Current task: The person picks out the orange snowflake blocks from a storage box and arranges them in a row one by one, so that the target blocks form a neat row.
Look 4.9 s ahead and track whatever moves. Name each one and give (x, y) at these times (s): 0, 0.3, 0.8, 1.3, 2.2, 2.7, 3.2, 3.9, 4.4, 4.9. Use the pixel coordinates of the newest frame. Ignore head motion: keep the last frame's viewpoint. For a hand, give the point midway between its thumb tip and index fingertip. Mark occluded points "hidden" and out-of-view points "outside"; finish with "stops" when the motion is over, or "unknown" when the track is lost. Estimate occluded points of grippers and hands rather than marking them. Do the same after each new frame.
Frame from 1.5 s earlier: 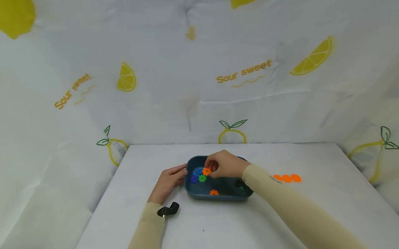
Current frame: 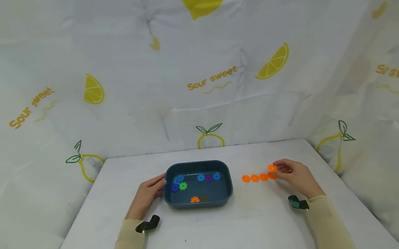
orange snowflake block: (272, 168) (277, 169) (280, 172) stops
right hand: (278, 171) (282, 172) (286, 174) (287, 175) (287, 175) (287, 175) (276, 164) (197, 189) (196, 200) (193, 199)

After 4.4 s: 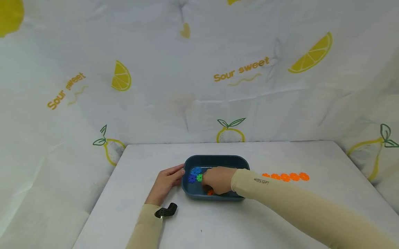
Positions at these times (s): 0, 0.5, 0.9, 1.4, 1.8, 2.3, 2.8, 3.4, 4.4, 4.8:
orange snowflake block: (210, 192) (208, 191) (207, 189) (204, 183) (203, 170) (226, 162) (260, 162) (301, 165) (315, 174) (314, 175)
right hand: (214, 194) (211, 192) (210, 192) (208, 187) (207, 173) (231, 164) (266, 164) (307, 167) (322, 176) (321, 177)

